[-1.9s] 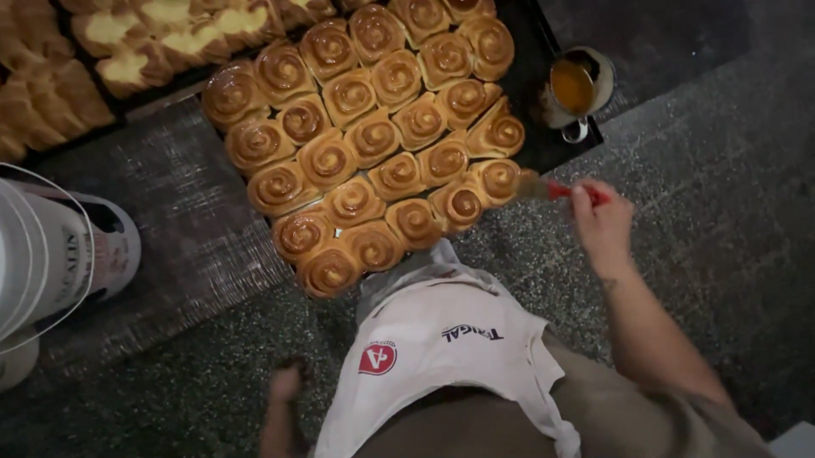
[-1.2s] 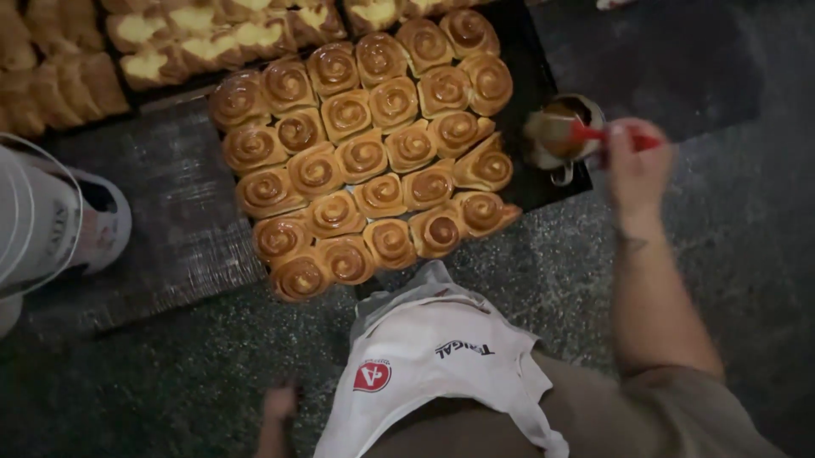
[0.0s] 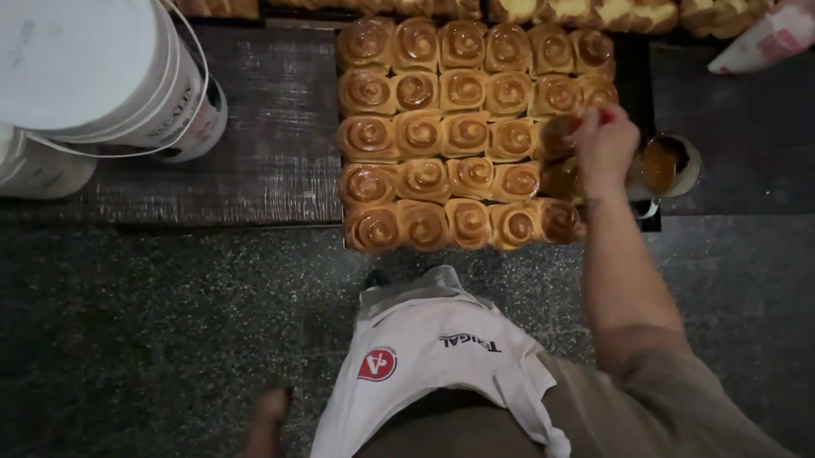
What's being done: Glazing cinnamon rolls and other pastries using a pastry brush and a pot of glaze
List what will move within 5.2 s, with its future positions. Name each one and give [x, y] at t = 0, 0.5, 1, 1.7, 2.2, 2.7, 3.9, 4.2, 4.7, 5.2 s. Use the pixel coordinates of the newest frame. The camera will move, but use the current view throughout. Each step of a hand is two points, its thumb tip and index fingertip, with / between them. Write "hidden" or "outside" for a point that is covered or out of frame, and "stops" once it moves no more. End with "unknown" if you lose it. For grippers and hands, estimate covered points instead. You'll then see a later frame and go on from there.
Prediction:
red-handled pastry brush: [579, 125] [473, 97] [349, 205] [352, 240] [367, 183] [381, 130] [522, 168] [555, 177] [704, 192] [741, 169]
left hand: [292, 386]/[294, 390] [287, 380]/[290, 377] [291, 413]/[291, 411] [285, 373]/[282, 364] [302, 444]/[308, 457] [291, 360]/[298, 366] [379, 375]/[388, 384] [354, 369]/[352, 361] [323, 352]/[322, 347] [329, 345]/[332, 334]
right hand: [588, 110]/[586, 120] [477, 77]/[477, 87] [348, 202]/[346, 199] [347, 232]/[345, 233] [316, 55]/[331, 48] [380, 136]/[383, 144] [661, 20]/[662, 24] [555, 190]/[546, 172] [727, 192]/[715, 190] [776, 164]/[764, 166]

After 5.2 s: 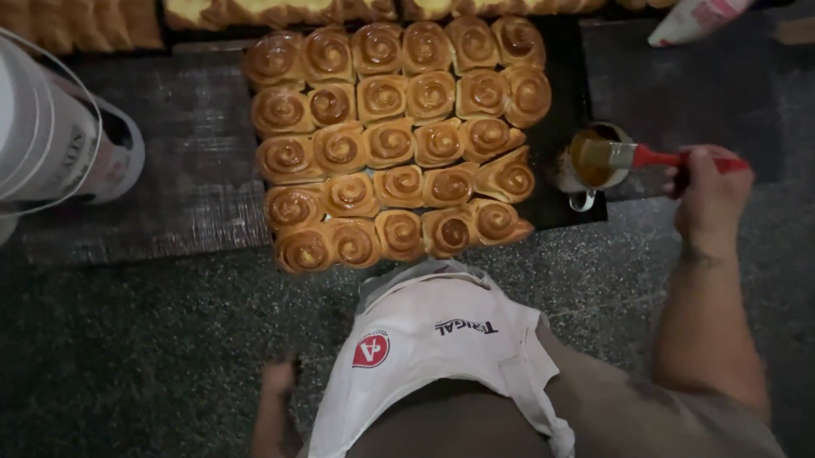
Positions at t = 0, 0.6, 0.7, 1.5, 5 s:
red-handled pastry brush: [656, 156] [531, 8] outside [518, 249] [629, 158]
left hand: [296, 360]/[301, 348] [301, 384]/[314, 403] [320, 400]/[311, 395] [294, 373]/[297, 374] [644, 261]/[624, 217]
right hand: [688, 148]/[677, 152] outside outside [501, 256]/[514, 253] unknown

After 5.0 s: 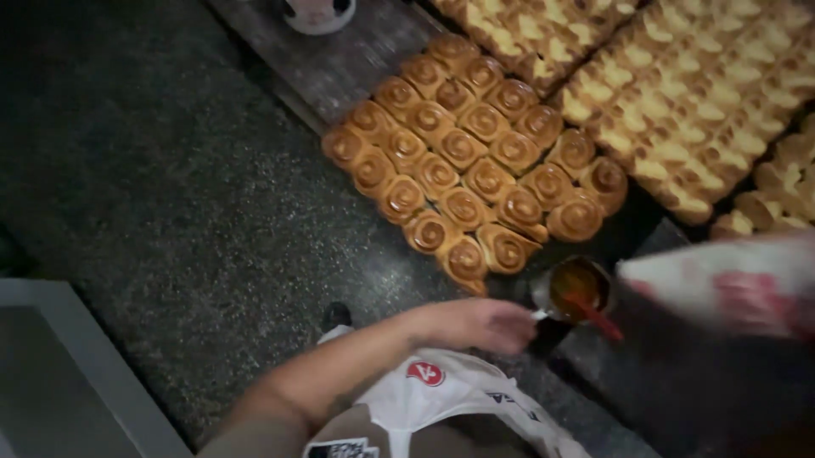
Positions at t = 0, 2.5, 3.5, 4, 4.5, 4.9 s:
plastic bag of sugar with red print: hidden [180, 90] [147, 75] [162, 72] [296, 101] [310, 107]
left hand: [508, 347]/[531, 315] [163, 76]/[209, 76] [130, 63]/[178, 63] [174, 57]/[200, 96] [272, 88]/[314, 105] [316, 79]/[352, 109]

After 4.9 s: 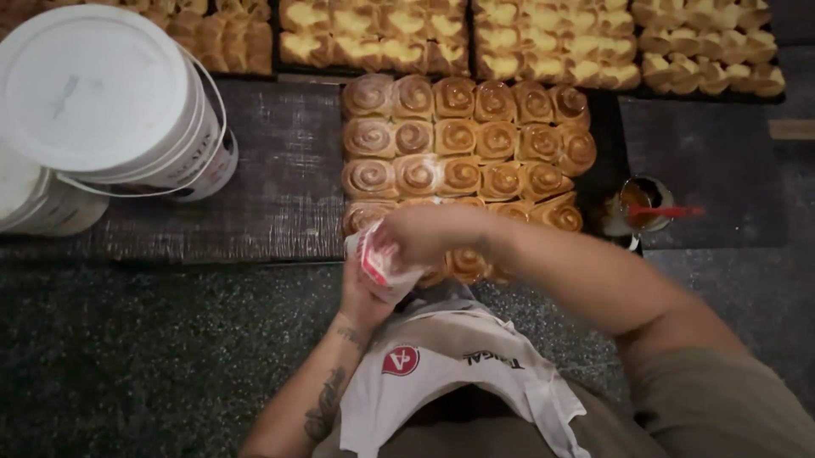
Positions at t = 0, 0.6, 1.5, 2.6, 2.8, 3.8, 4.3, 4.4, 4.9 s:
plastic bag of sugar with red print: [382, 262] [317, 279] [270, 339] [343, 268] [370, 275] [272, 342] [285, 338] stops
left hand: [350, 231]/[393, 223] [287, 268]/[301, 239] [232, 335]/[287, 298] [312, 277]/[353, 252] [336, 255]/[376, 243] [230, 344]/[284, 302] [257, 320]/[308, 303] [263, 317]/[314, 300] [270, 323]/[323, 308]
right hand: [402, 268]/[386, 253] [583, 39]/[569, 39] [624, 63]/[634, 48] [352, 298]/[361, 301] [385, 273]/[368, 260] [682, 88]/[692, 90] [534, 239]/[526, 233] [512, 245]/[505, 239] [564, 252]/[559, 236]

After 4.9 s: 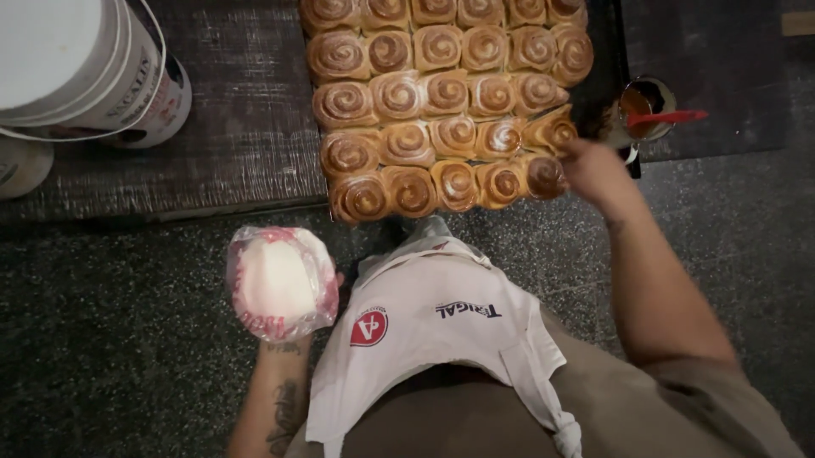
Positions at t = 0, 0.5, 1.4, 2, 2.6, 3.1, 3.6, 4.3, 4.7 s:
plastic bag of sugar with red print: [281, 281] [357, 221] [298, 212] [242, 299] [245, 306] [260, 307] [262, 301] [349, 181] [398, 164]
left hand: [258, 271]/[313, 250] [304, 220]/[353, 191] [256, 210]/[298, 172] [203, 292]/[245, 259] [212, 292]/[252, 268] [211, 323]/[270, 269] [217, 322]/[267, 264] [321, 174]/[363, 159] [353, 145]/[394, 135]
right hand: [563, 170]/[557, 155] [397, 231]/[371, 241] [516, 63]/[507, 69] [418, 182]/[407, 168] [568, 163]/[568, 152] [392, 131]/[377, 117] [640, 35]/[609, 20] [402, 172]/[397, 163] [436, 99]/[414, 87]

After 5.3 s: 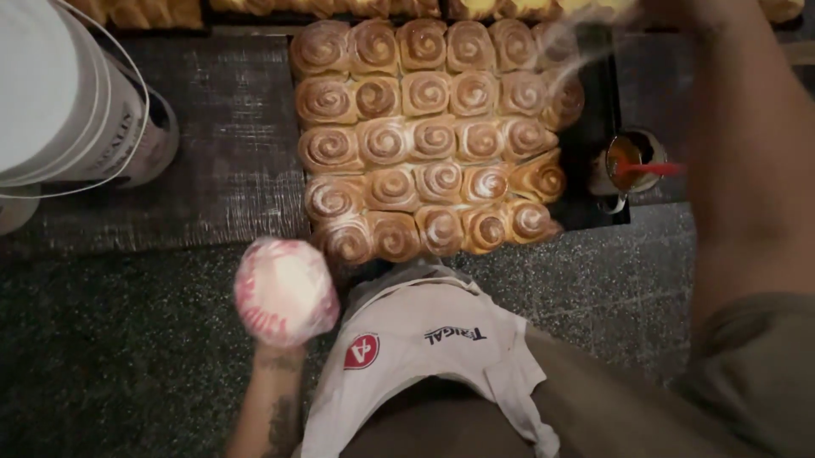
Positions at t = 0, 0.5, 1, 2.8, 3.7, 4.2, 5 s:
plastic bag of sugar with red print: [285, 291] [244, 332] [252, 353] [340, 282] [264, 297] [243, 366] [237, 403]
left hand: [249, 270]/[267, 247] [200, 348]/[207, 295] [208, 336]/[250, 309] [322, 251]/[366, 241] [216, 294]/[275, 259] [203, 350]/[232, 322] [196, 378]/[213, 367]

